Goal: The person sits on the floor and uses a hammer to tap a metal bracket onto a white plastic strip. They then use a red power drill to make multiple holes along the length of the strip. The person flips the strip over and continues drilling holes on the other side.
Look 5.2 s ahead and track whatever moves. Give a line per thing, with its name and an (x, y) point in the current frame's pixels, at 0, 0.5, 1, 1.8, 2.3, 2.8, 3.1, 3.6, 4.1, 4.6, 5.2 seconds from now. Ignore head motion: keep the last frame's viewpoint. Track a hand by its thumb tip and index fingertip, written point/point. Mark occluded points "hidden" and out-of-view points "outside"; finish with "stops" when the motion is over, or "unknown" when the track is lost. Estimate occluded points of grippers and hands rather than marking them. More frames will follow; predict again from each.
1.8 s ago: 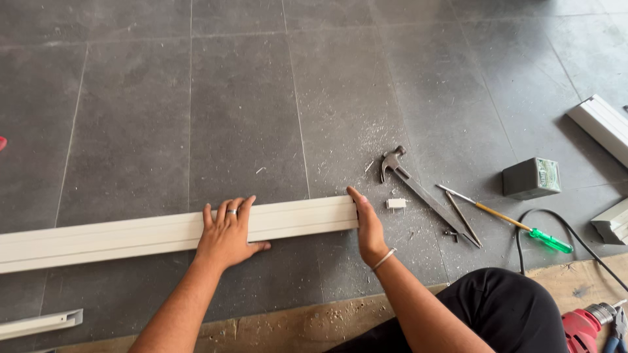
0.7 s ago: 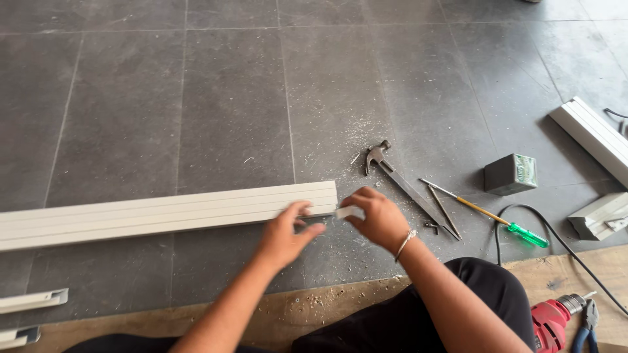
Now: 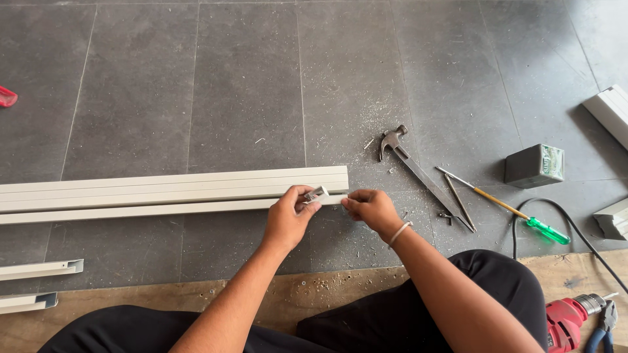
claw hammer: (416, 170) (416, 170) (416, 170) (416, 170) (416, 170) (416, 170) (416, 170) (406, 160) (402, 167) (391, 203) (395, 164)
small metal bracket: (315, 195) (341, 205) (349, 206) (350, 201) (349, 202) (351, 200) (351, 201) (351, 202) (345, 202) stops
long white strip: (172, 208) (193, 214) (208, 212) (220, 210) (222, 210) (225, 208) (226, 208) (229, 210) (212, 209) stops
left hand: (320, 203)/(313, 191) (339, 213)/(336, 200) (344, 219)/(340, 200) (345, 216)/(340, 201) (347, 215)/(343, 202) (350, 214)/(343, 200) (349, 214)/(343, 201) (348, 214)/(344, 202) stops
right hand: (340, 200)/(342, 202) (372, 210)/(366, 202) (386, 186)/(385, 172) (370, 190)/(370, 175) (369, 187)/(369, 173) (370, 186)/(370, 171) (371, 184)/(371, 170) (407, 165)/(417, 158) (405, 173)/(410, 179) (391, 210)/(405, 204) (385, 169)/(396, 166)

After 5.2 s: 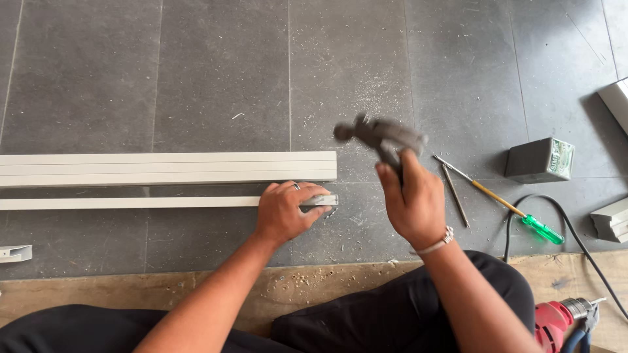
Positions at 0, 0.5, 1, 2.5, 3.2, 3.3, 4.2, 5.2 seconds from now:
claw hammer: (391, 157) (413, 139) (413, 138) (405, 141) (401, 141) (400, 141) (399, 140) (383, 181)
small metal bracket: (327, 200) (325, 193) (332, 173) (333, 187) (335, 186) (335, 186) (333, 186) (329, 187)
long white strip: (167, 202) (174, 208) (172, 222) stops
long white strip: (167, 177) (167, 177) (162, 177) (167, 187) (178, 188) (179, 187) (184, 187) (171, 187)
left hand: (328, 210)/(324, 196) (329, 202)/(320, 188) (329, 184)/(326, 166) (339, 199)/(334, 179) (339, 196)/(335, 181) (339, 197)/(334, 181) (337, 197)/(331, 183) (329, 196)/(326, 180)
right hand: (380, 168)/(392, 164) (402, 145)/(414, 159) (403, 143)/(415, 157) (395, 147)/(407, 165) (390, 147)/(403, 167) (390, 146)/(403, 166) (387, 147)/(398, 164) (369, 191)/(379, 186)

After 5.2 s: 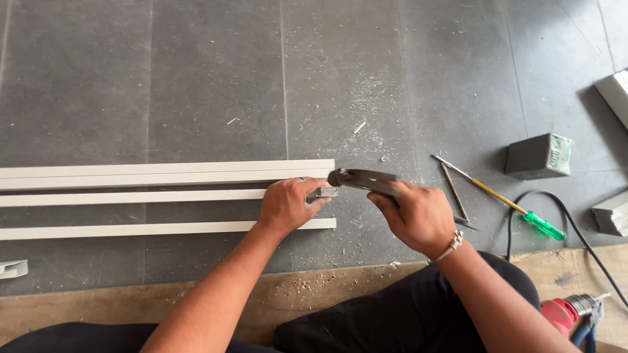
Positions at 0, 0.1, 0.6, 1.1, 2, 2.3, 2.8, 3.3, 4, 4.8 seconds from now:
claw hammer: (383, 186) (381, 188) (397, 154) (392, 154) (388, 154) (390, 154) (390, 152) (389, 153) (386, 155) (386, 188)
long white strip: (167, 196) (168, 197) (167, 196) (163, 220) stops
long white strip: (167, 178) (167, 178) (167, 178) (167, 178) (164, 186) (163, 189) (174, 193) (178, 192) (179, 193) (156, 192)
left hand: (328, 200)/(324, 185) (327, 200)/(322, 186) (330, 193)/(326, 178) (333, 209)/(326, 196) (327, 194)/(326, 178) (336, 201)/(333, 183) (340, 205)/(334, 189) (340, 207)/(333, 191) (337, 207)/(331, 192) (330, 207)/(325, 192)
right hand: (369, 196)/(379, 191) (365, 198)/(370, 193) (385, 161)/(395, 161) (383, 158)/(393, 163) (380, 160)/(392, 167) (383, 159)/(393, 166) (381, 158)/(392, 166) (381, 159)/(391, 166) (378, 162)/(387, 167) (379, 200)/(382, 194)

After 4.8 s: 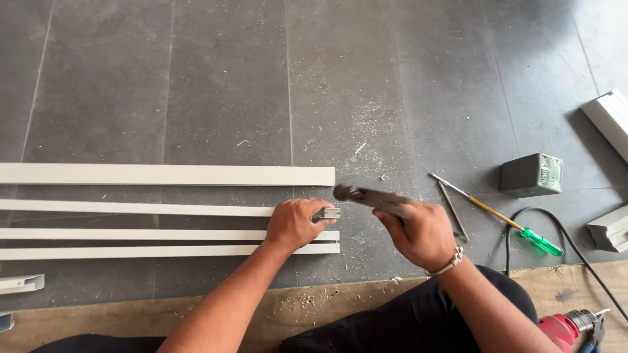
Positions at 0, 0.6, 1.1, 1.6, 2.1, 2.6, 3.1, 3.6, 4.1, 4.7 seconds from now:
claw hammer: (385, 203) (393, 171) (408, 160) (400, 162) (395, 169) (393, 169) (393, 169) (392, 170) (390, 170) (384, 187)
small metal bracket: (331, 213) (326, 207) (323, 171) (320, 182) (328, 192) (329, 184) stops
long white strip: (167, 175) (167, 175) (179, 175) (185, 174) (186, 182) (188, 182) (196, 182) (198, 182) (200, 182) (190, 181)
left hand: (333, 222)/(328, 208) (337, 216)/(330, 203) (335, 178)/(329, 165) (323, 188)/(328, 170) (325, 193)/(333, 182) (341, 195)/(330, 180) (339, 192)/(334, 178) (337, 195)/(333, 180) stops
right hand: (379, 215)/(381, 209) (383, 180)/(391, 182) (397, 164)/(404, 170) (391, 167)/(401, 177) (380, 175)/(388, 184) (379, 175)/(389, 184) (379, 176)/(388, 184) (378, 176)/(389, 186) (376, 176)/(387, 187) (377, 193)/(387, 191)

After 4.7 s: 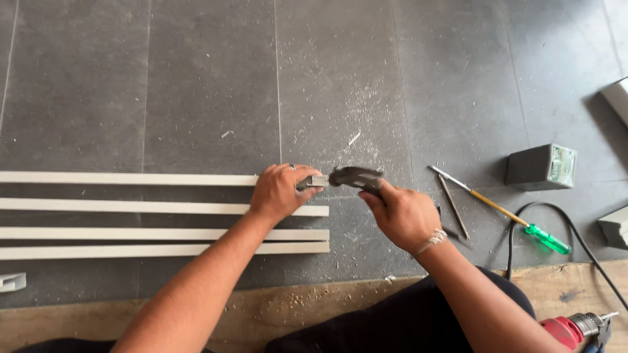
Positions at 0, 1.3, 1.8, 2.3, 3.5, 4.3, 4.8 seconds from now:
claw hammer: (373, 186) (397, 165) (403, 176) stops
small metal bracket: (318, 181) (308, 149) stops
red power drill: (563, 332) (563, 332) (563, 332) (563, 332) (563, 332) (552, 332) outside
long white strip: (164, 251) (164, 251) (154, 223) (159, 230) (143, 225) stops
long white strip: (164, 233) (164, 233) (155, 212) (161, 219) (144, 214) stops
long white strip: (164, 207) (164, 207) (157, 200) (163, 206) (146, 203) stops
long white strip: (164, 179) (127, 197) (146, 212) (156, 217) (143, 199) (150, 195) (150, 195)
left hand: (322, 193)/(318, 177) (268, 275)/(274, 181) (251, 248)/(260, 197) (259, 265)/(262, 204) (267, 247)/(259, 195) (276, 263)/(268, 200) (273, 255)/(262, 198)
right hand: (365, 194)/(377, 190) (391, 177)/(399, 162) (410, 199)/(418, 180) (444, 260)/(420, 229) (418, 241)/(430, 215) outside outside

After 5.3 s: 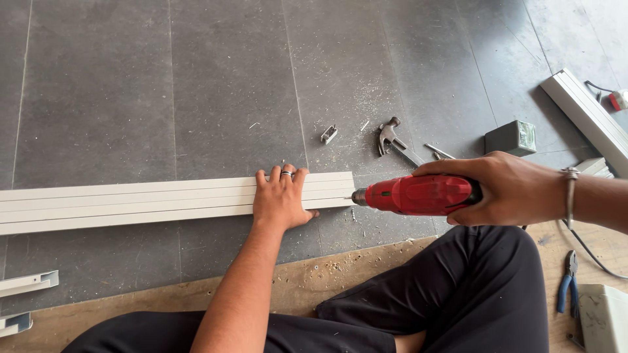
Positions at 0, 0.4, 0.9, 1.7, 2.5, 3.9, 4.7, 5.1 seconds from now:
red power drill: (420, 195) (415, 198) (412, 201) (410, 206) (368, 169) (409, 180) (387, 188) (388, 187)
right hand: (451, 224)/(416, 172) (439, 225)/(405, 175) (435, 231)/(398, 179) (438, 231)/(393, 186) (373, 189)/(357, 171) (390, 186)/(400, 176) (404, 198)/(365, 170) (409, 191)/(364, 167)

